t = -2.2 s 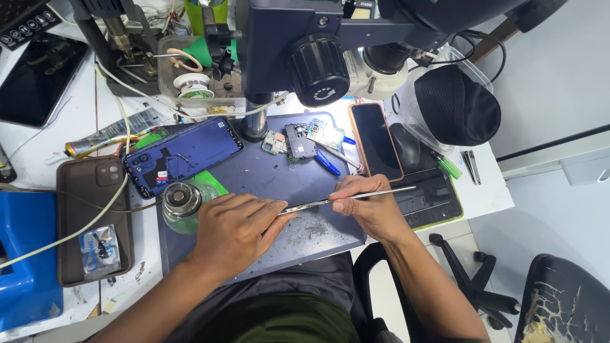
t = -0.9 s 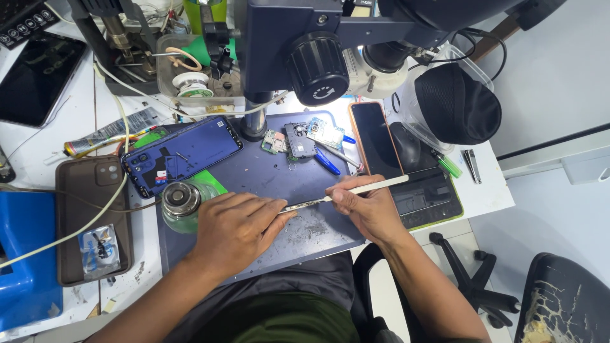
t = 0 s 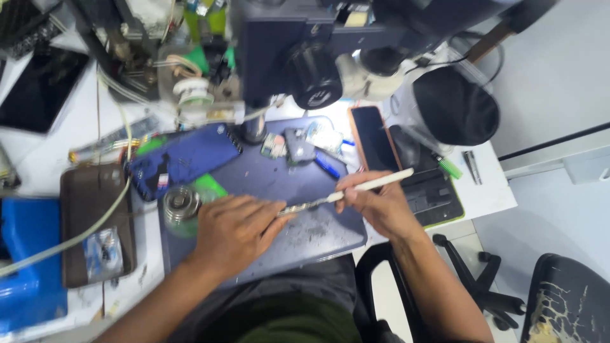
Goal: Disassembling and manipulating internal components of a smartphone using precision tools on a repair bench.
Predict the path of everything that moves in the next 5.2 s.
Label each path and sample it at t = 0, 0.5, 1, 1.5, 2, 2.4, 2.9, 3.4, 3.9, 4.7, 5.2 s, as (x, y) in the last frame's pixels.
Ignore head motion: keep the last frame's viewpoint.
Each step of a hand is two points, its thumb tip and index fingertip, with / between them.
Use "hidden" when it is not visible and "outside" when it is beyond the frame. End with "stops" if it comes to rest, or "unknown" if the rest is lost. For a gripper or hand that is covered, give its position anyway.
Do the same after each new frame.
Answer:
phone chassis with orange ribbon cable: (289, 211) (287, 209) (288, 209) (289, 210) (289, 209) (288, 209) (289, 208) (287, 203) (287, 227) (284, 231) outside
metal scalpel: (362, 188) (367, 184) (360, 189) (358, 191) (356, 191) (355, 191) (356, 192) (385, 182) (325, 217) (353, 214) (332, 186)
left hand: (284, 218)/(283, 206) (282, 216)/(283, 207) (284, 216)/(283, 207) (286, 215)/(283, 207) (285, 215)/(283, 207) (286, 214)/(284, 206) (286, 215)/(284, 207) (285, 211)/(281, 201) (288, 215)/(281, 216) (289, 223)/(280, 221) outside
right hand: (345, 192)/(337, 186) (350, 189)/(345, 186) (341, 193)/(337, 188) (331, 195)/(328, 187) (330, 197)/(325, 187) (326, 200)/(322, 188) (323, 203)/(321, 193) (380, 173)/(358, 183) (312, 209)/(304, 203) (325, 212)/(329, 211) (319, 206)/(320, 201)

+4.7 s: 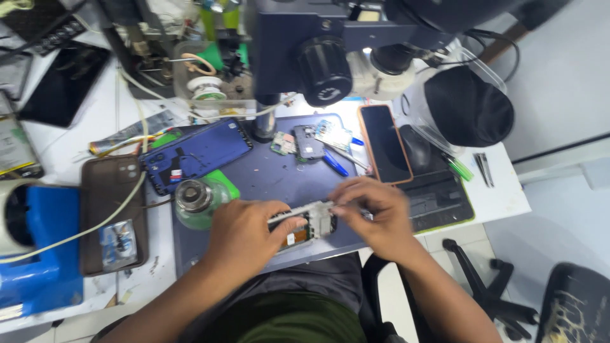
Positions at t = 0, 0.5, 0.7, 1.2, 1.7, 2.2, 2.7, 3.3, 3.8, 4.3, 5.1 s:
phone chassis with orange ribbon cable: (291, 227) (11, 101) (13, 90) (39, 102) stops
metal scalpel: (358, 210) (339, 183) (332, 188) (308, 198) (302, 200) (344, 190) (396, 177) (376, 191) (382, 190) (362, 188) (355, 221)
tiny flex cable component: hidden (324, 198) (316, 196) (297, 215) (299, 223) (291, 198) (285, 181) (285, 186) (292, 190) (289, 190) (295, 201)
left hand: (296, 217)/(287, 215) outside outside (28, 83)/outside (292, 232)/(280, 214) (290, 209)/(291, 204) (288, 189)/(288, 189) (291, 192)/(285, 192) (292, 193)/(291, 195) (291, 198)/(290, 194) (293, 214)/(289, 196)
right hand: (331, 207)/(335, 206) (325, 203)/(326, 198) (322, 203)/(321, 196) (307, 212)/(300, 211) (303, 225)/(288, 190) (318, 186)/(331, 204) (350, 183)/(349, 168) (331, 193)/(327, 184) (331, 182)/(323, 177) (316, 184)/(315, 178) (311, 207)/(310, 206)

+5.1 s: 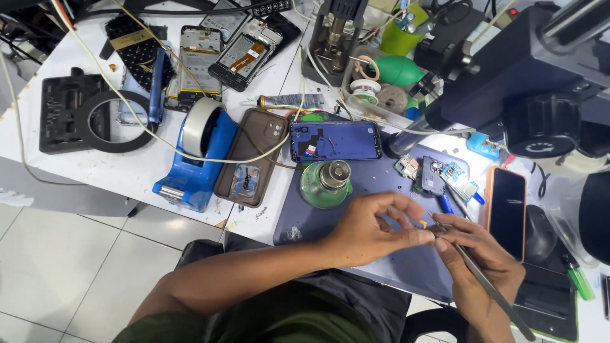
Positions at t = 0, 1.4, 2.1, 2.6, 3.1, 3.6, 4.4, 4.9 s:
metal scalpel: (481, 276) (489, 260) (487, 261) (482, 270) (483, 259) (481, 259) (494, 259) (480, 265)
tiny flex cable component: (426, 227) (415, 214) (416, 212) (431, 223) (427, 219) (422, 220) (415, 218) (418, 214)
left hand: (427, 238)/(422, 220) (411, 218)/(411, 219) (412, 213)/(413, 215) (422, 221)/(426, 220) (420, 225)/(426, 203) (420, 226)/(425, 203) (411, 221)/(411, 221) (414, 218)/(412, 221)
right hand: (436, 240)/(435, 238) (439, 223)/(438, 219) (442, 226)/(438, 223) (439, 226)/(435, 222) (440, 219)/(437, 218) (436, 220)/(434, 223) (441, 223)/(447, 215) (431, 227)/(434, 221)

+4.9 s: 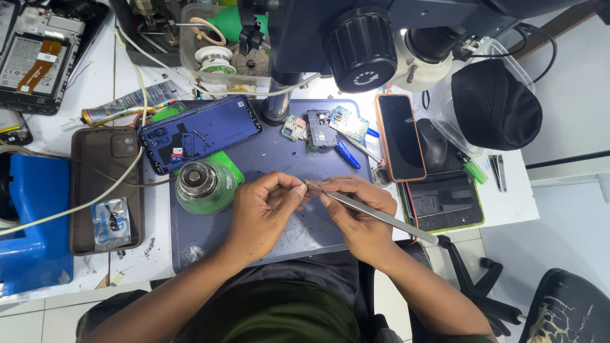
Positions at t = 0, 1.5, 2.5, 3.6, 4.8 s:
metal scalpel: (374, 212) (364, 221) (359, 224) (325, 249) (387, 204)
right hand: (319, 193)/(321, 186) (315, 195)/(315, 190) (310, 196)/(312, 189) (320, 193)/(314, 187) (371, 185)/(343, 184)

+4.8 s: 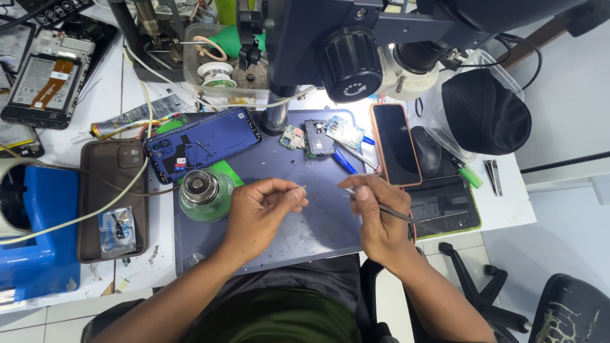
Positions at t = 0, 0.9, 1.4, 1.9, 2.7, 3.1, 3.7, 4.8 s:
metal scalpel: (381, 207) (341, 242) (331, 246) (333, 244) (321, 243) (333, 241) (327, 242) (332, 239)
left hand: (302, 194)/(302, 193) (295, 190)/(299, 192) stops
right hand: (365, 188)/(339, 189) (318, 219)/(315, 217) (313, 222)/(309, 223) (312, 221)/(309, 219) (306, 219)/(299, 221) (313, 221)/(307, 216) stops

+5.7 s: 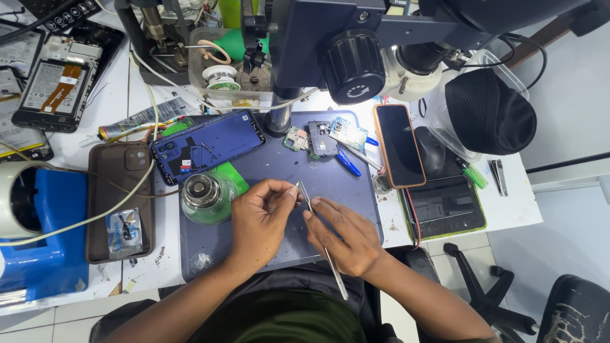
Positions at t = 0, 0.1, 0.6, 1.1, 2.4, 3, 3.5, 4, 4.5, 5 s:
metal scalpel: (323, 242) (326, 243) (332, 240) (317, 246) (370, 192) (352, 207) (352, 207) (350, 200) (343, 174) (343, 174)
tiny flex cable component: (296, 185) (296, 184) (295, 185) (293, 188) (302, 187) (317, 199) (318, 198) (314, 204) (310, 209) (301, 201)
left hand: (292, 191)/(295, 192) (293, 189)/(296, 191) (292, 189)/(295, 192) (290, 192)/(292, 193) (296, 189)/(298, 193) (310, 199)/(312, 200) (312, 201)/(314, 199) (299, 205)/(299, 199) (300, 212)/(305, 206) (294, 205)/(297, 198)
right hand: (309, 222)/(302, 217) (310, 223)/(304, 217) (314, 221)/(308, 215) (303, 225)/(296, 221) (343, 187)/(337, 181) (321, 193)/(317, 197) (326, 191)/(320, 203) (351, 183)/(339, 173) (313, 215)/(307, 208) (309, 204)/(304, 201)

